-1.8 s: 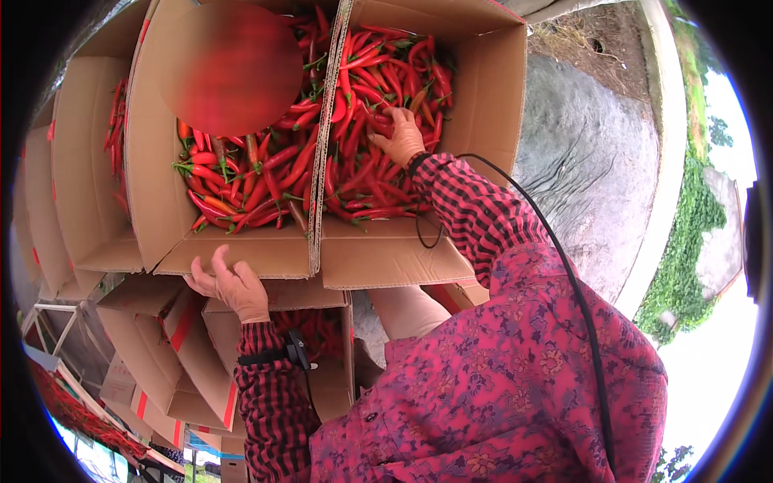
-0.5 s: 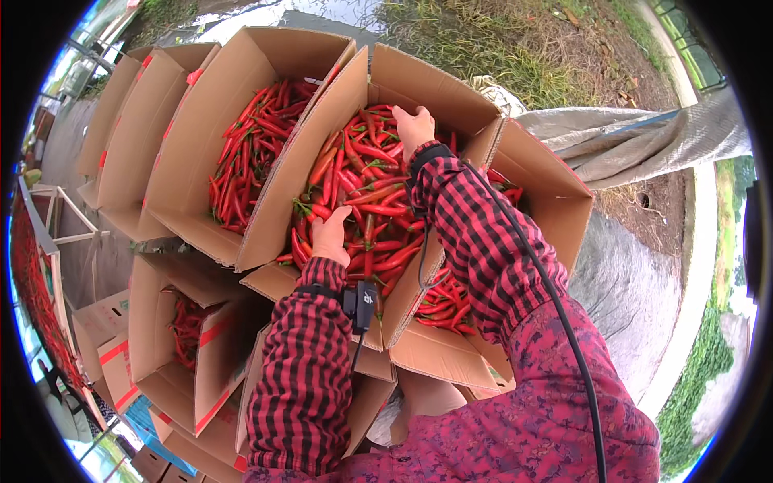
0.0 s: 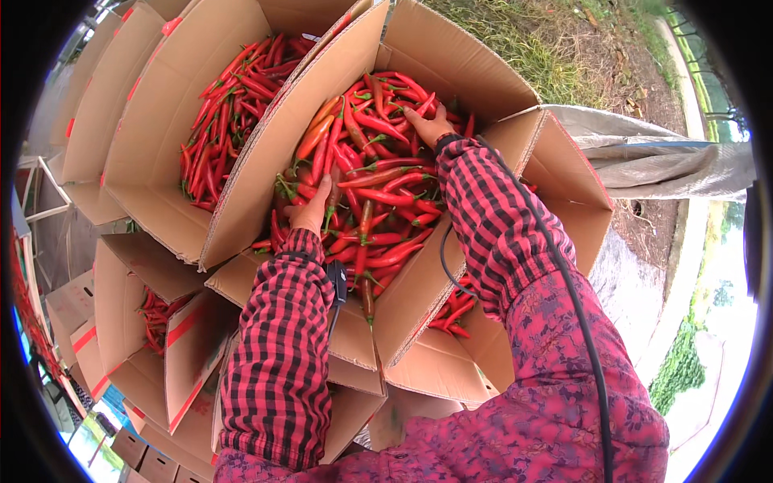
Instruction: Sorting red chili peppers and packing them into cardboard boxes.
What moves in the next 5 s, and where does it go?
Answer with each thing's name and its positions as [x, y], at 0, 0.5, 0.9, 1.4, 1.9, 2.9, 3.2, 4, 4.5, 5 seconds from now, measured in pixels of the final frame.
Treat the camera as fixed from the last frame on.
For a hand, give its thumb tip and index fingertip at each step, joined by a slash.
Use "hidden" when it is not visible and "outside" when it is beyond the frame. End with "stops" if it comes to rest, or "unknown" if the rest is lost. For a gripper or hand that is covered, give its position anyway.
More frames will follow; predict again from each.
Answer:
bunch of red chili peppers: [368, 157] [370, 162] [374, 164] [370, 168] [376, 154] [353, 195] [353, 209] [296, 400] [269, 467] outside
left hand: [333, 178]/[290, 211] [300, 185]/[314, 186] [346, 189]/[323, 182] [351, 195]/[340, 183] [354, 190]/[347, 180] [355, 247]/[341, 211] [361, 283]/[333, 231] [362, 466]/[273, 382] outside/[250, 443] outside
right hand: [410, 112]/[447, 105] [399, 126]/[423, 111] [400, 148]/[404, 147] [389, 161]/[396, 168] [381, 167]/[384, 152] [375, 223]/[360, 165] [390, 263]/[366, 180] [383, 451]/[330, 301] outside/[292, 411] outside

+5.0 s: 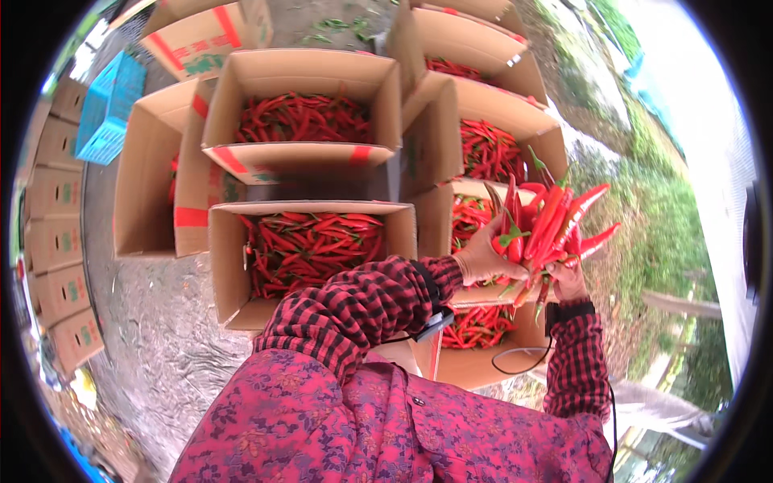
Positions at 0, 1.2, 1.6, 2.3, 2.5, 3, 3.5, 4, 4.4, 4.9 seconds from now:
bunch of red chili peppers: [543, 232] [140, 210] hidden hidden hidden hidden hidden hidden hidden hidden
left hand: [526, 277]/[523, 220] [138, 227]/[140, 220] [153, 243]/[151, 236] [471, 210]/[473, 203] [495, 200]/[488, 200] [469, 236]/[446, 232] [468, 243]/[438, 239] [459, 221]/[445, 242] [458, 217]/[453, 239] [450, 215]/[459, 235]
right hand: [549, 266]/[549, 231] [136, 208]/[154, 189] [153, 235]/[154, 227] [508, 245]/[503, 244] [546, 227]/[539, 230] [486, 245]/[488, 255] [488, 227]/[479, 242] [481, 232]/[471, 246] [481, 228]/[467, 243] [488, 221]/[471, 225]

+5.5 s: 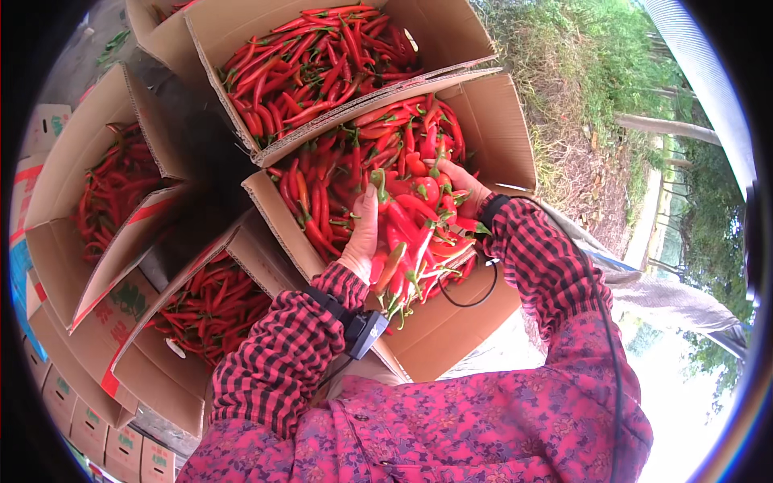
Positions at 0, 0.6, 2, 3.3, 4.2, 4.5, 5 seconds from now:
bunch of red chili peppers: [417, 229] [414, 224] [64, 408] hidden hidden hidden hidden
bunch of red and orange-green chili peppers: hidden hidden hidden hidden [377, 154] [363, 146] [380, 151]
left hand: [368, 184]/[397, 192] [357, 187]/[371, 187] unknown

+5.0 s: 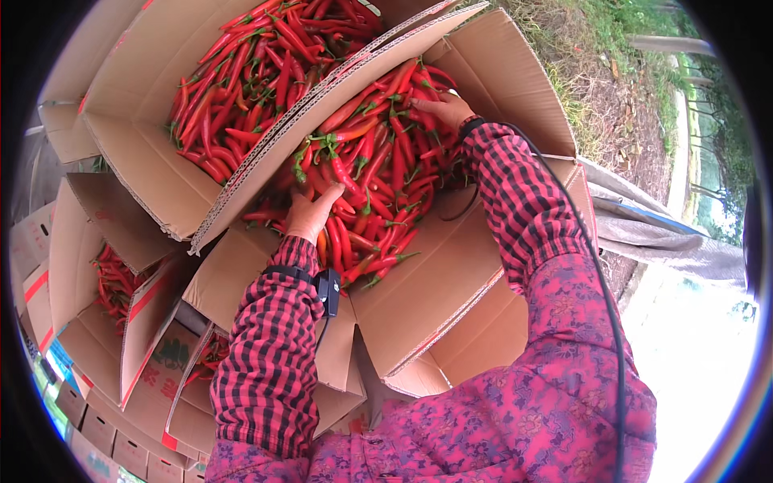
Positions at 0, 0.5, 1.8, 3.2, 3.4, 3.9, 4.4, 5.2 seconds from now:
bunch of red and orange-green chili peppers: [368, 151] [370, 148] [383, 153] [386, 190] [371, 214] [378, 236] [405, 286] [415, 323]
left hand: [339, 187]/[300, 184] [332, 179]/[303, 194] [360, 159]/[359, 172] [347, 189]/[374, 185] [325, 218]/[348, 211] [338, 235]/[364, 218] [379, 319]/[376, 271] [396, 364]/[388, 312]
right hand: [416, 99]/[428, 97] [410, 107]/[418, 108] [417, 97]/[418, 95] [410, 134]/[394, 150] [392, 157]/[380, 173] [407, 165]/[380, 184] [468, 190]/[399, 208] [521, 207]/[398, 226]

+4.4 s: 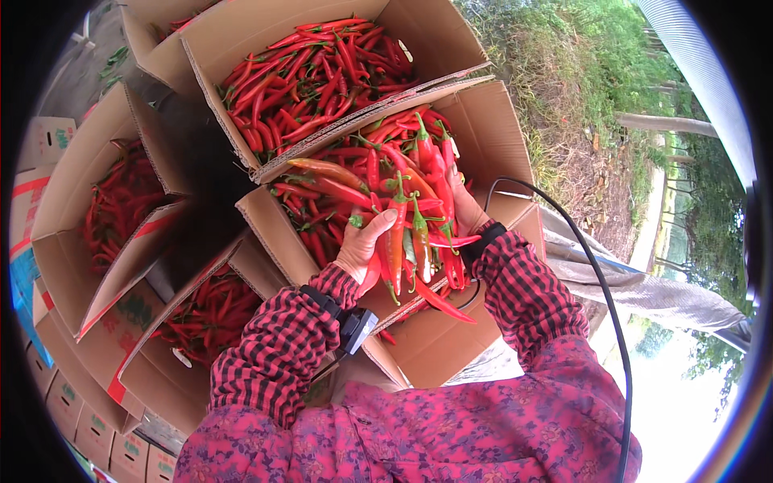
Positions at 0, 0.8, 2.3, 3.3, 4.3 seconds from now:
left hand: [393, 214]/[390, 197] [409, 221]/[405, 201] unknown
right hand: [452, 163]/[407, 171] [479, 158]/[416, 162] unknown

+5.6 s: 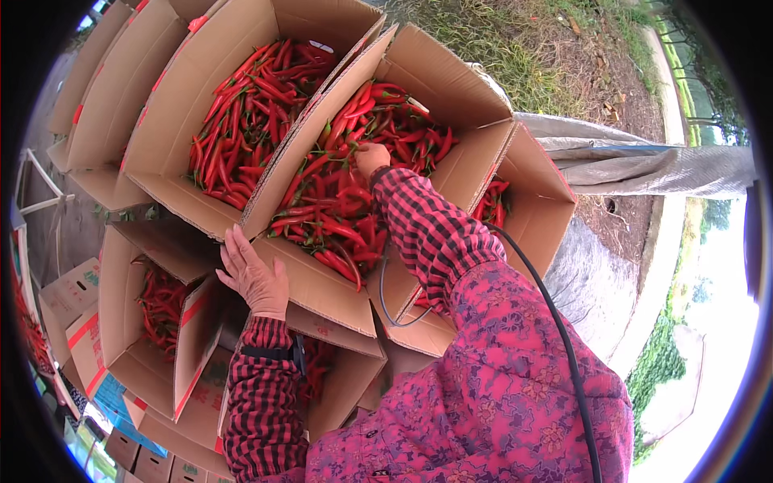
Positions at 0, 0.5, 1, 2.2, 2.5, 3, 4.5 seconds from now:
small handful of red and orange chilies: hidden hidden [363, 247] [286, 291] [296, 289] [293, 292] [368, 250]
left hand: [270, 260]/[234, 228] [336, 211]/[308, 220] [380, 240]/[333, 236] [279, 276]/[267, 269] [288, 278]/[275, 270] [288, 280]/[278, 273] [360, 234]/[341, 228]
right hand: [353, 155]/[350, 152] [360, 110]/[367, 87] [382, 187]/[375, 166] [332, 250]/[322, 238] [345, 243]/[326, 234] [385, 167]/[377, 159] [380, 200]/[394, 162]

